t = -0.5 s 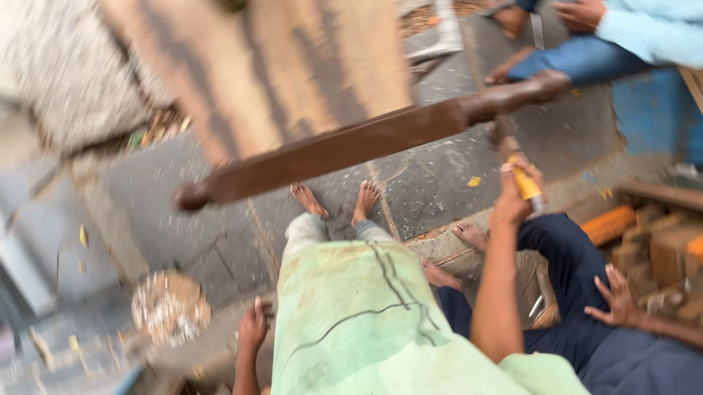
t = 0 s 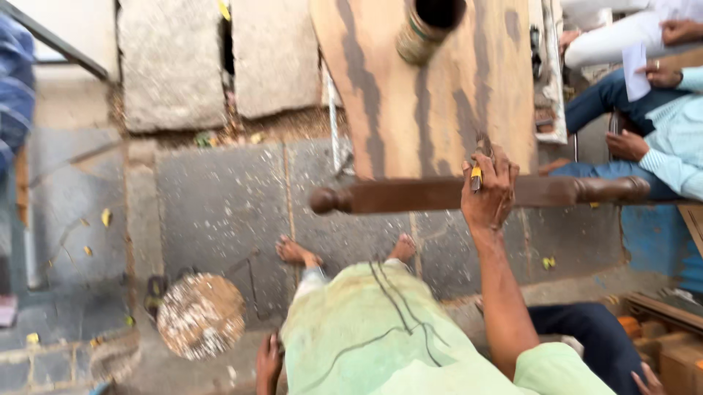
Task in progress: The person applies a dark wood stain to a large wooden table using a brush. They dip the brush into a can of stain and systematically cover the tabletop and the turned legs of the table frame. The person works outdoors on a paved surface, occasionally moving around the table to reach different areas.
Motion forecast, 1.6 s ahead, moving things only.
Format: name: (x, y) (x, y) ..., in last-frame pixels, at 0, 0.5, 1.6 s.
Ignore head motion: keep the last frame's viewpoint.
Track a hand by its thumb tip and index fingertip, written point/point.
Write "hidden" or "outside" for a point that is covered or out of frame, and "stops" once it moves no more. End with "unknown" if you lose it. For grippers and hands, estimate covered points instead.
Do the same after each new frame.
paintbrush with yellow handle: (480, 163) (473, 9) outside
left hand: (273, 323)/(277, 320) (187, 260)/(190, 264) (124, 41)/(124, 46)
right hand: (471, 165)/(478, 156) (449, 19)/(457, 11) (319, 24)/(327, 35)

